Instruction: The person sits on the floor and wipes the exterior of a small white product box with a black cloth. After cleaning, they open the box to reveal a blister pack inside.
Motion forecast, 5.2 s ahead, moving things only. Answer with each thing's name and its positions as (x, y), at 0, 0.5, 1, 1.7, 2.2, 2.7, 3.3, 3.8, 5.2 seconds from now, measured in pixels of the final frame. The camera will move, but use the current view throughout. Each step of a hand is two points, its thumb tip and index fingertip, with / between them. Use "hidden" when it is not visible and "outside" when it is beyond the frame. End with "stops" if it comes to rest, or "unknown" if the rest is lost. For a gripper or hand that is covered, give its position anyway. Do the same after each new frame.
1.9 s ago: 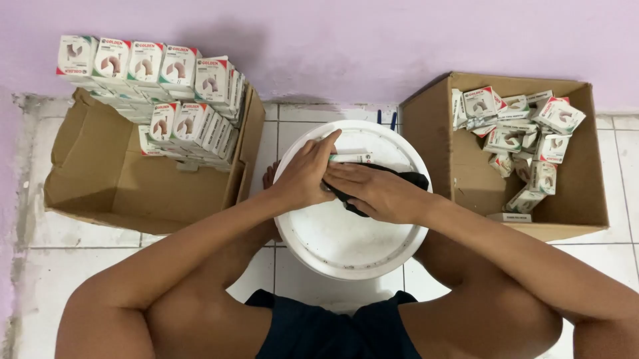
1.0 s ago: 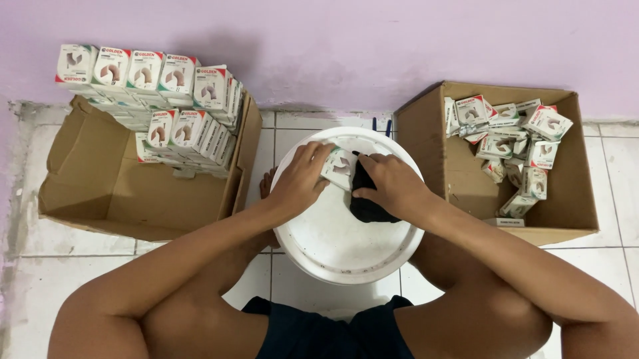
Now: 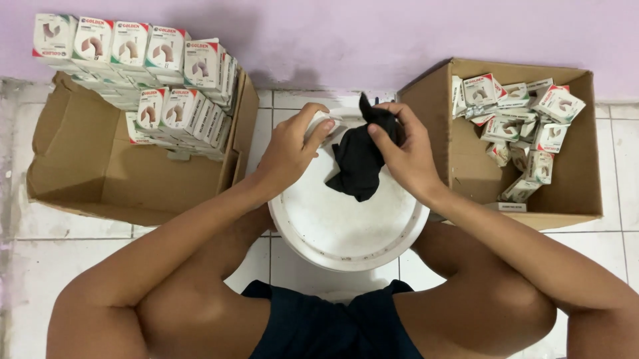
small white product box: (323, 129) (332, 134) (330, 135) (331, 137) (335, 138) (330, 142) (325, 138) (331, 134) (326, 139)
black cloth: (361, 155) (347, 163) (343, 165) (346, 168) (348, 169) (352, 170) (341, 154) (351, 159) (339, 158)
left hand: (331, 124)/(330, 119) (328, 126)/(338, 129) (326, 126)/(336, 137) (329, 127)/(337, 137) (332, 127)/(339, 137) (344, 156)/(343, 125) (328, 148)/(337, 124) (325, 156)/(332, 134) (325, 147)/(326, 131)
right hand: (373, 126)/(374, 110) (353, 153)/(345, 122) (352, 153)/(344, 118) (357, 155)/(349, 124) (360, 158)/(352, 127) (360, 155)/(352, 127) (358, 153)/(335, 119) (366, 143)/(348, 119) (353, 159)/(335, 124)

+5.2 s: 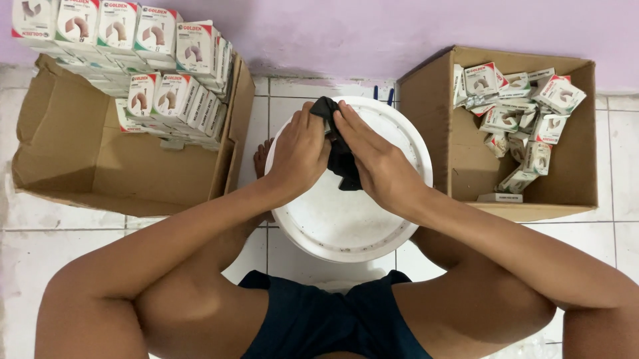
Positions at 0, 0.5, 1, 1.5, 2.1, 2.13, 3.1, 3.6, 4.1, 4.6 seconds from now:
small white product box: (326, 128) (327, 124) (331, 121) (338, 125) (324, 139) (325, 141) (330, 131) (336, 129) stops
black cloth: (340, 148) (343, 149) (349, 151) (361, 150) (340, 153) (341, 153) (349, 152) (355, 152) stops
left hand: (326, 137)/(326, 120) (326, 136)/(326, 123) (331, 135)/(327, 123) (330, 145)/(328, 126) (331, 143)/(334, 128) (332, 143)/(333, 128) (339, 141)/(335, 124) stops
right hand: (355, 150)/(337, 113) (358, 148)/(339, 113) (365, 144)/(348, 109) (380, 129)/(365, 94) (352, 151)/(329, 121) (354, 150)/(330, 121) (362, 144)/(339, 113) (375, 137)/(353, 105) stops

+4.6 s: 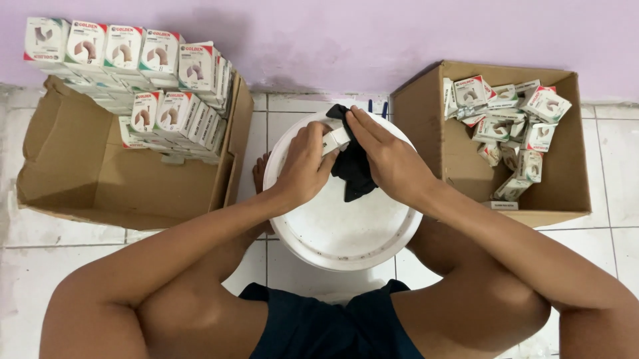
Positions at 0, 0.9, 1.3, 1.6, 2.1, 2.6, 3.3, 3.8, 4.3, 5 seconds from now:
small white product box: (333, 141) (333, 140) (326, 148) (342, 132) (327, 139) (337, 149) (337, 153) stops
black cloth: (353, 161) (353, 161) (344, 165) (353, 166) (359, 175) (370, 171) (364, 182) (364, 191) stops
left hand: (335, 151)/(331, 137) (335, 152)/(332, 136) (337, 150)/(336, 135) (340, 144)/(337, 134) (334, 149)/(318, 107) (344, 179)/(333, 119) (339, 182)/(347, 132) (340, 183)/(347, 128) (346, 188)/(346, 129) (341, 189)/(344, 129)
right hand: (370, 147)/(349, 118) (372, 148)/(349, 118) (359, 156)/(332, 132) (372, 139)/(358, 115) (365, 147)/(346, 123) (365, 143)/(363, 130) (363, 175)/(348, 157) (367, 194)/(345, 172) (362, 209)/(343, 175) (363, 211)/(343, 176)

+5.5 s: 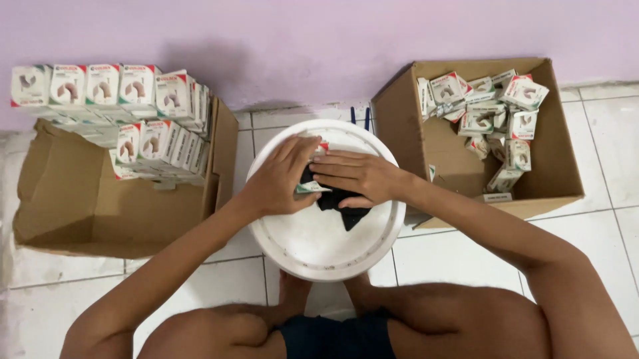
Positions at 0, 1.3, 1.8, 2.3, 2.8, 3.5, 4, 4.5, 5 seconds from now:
left hand: (323, 198)/(321, 140) (310, 198)/(304, 136) (307, 197)/(305, 138) (308, 198)/(304, 137) (307, 200)/(304, 139) (313, 199)/(305, 136) (312, 198)/(305, 140) stops
right hand: (337, 209)/(313, 178) (333, 218)/(312, 187) (322, 197)/(308, 162) (329, 213)/(307, 180) (334, 220)/(308, 187) (328, 221)/(306, 189) (320, 197)/(308, 159) (327, 220)/(305, 185) (325, 214)/(306, 181)

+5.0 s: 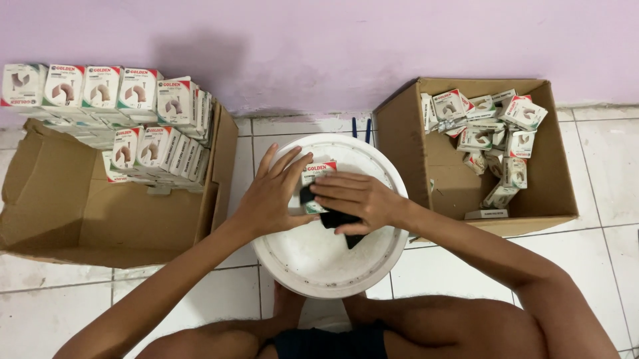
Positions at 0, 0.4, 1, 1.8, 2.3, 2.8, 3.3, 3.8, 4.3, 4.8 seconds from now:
left hand: (318, 219)/(313, 159) (317, 220)/(314, 160) (315, 224)/(320, 163) (309, 143)/(318, 132) (310, 144)/(320, 133) (311, 146)/(318, 129) (306, 141)/(320, 133) (306, 140)/(320, 133) (300, 142)/(317, 135) (314, 175)/(317, 142)
right hand: (333, 237)/(314, 201) (335, 243)/(314, 207) (334, 225)/(319, 187) (356, 152)/(349, 135) (355, 153)/(347, 138) (359, 151)/(352, 137) (360, 154)/(352, 138) (358, 150)/(351, 134) (359, 152)/(350, 137) (366, 172)/(354, 164)

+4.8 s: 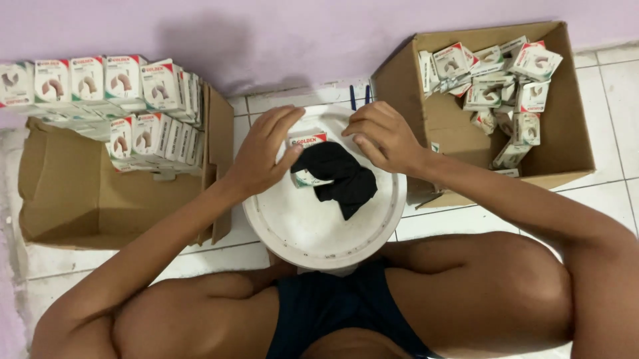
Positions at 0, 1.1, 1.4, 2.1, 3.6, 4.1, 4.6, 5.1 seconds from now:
black cloth: (336, 175) (346, 179) (347, 179) (335, 196) (338, 195) (352, 182) (337, 195) (349, 178)
left hand: (303, 146)/(305, 112) (315, 186)/(313, 123) (318, 188)/(312, 125) (314, 192)/(314, 126) stops
right hand: (355, 140)/(344, 133) (327, 187)/(313, 152) (329, 195)/(311, 153) (331, 224)/(305, 183) (328, 234)/(306, 181) (334, 197)/(319, 141) (332, 228)/(309, 180) (332, 201)/(319, 150)

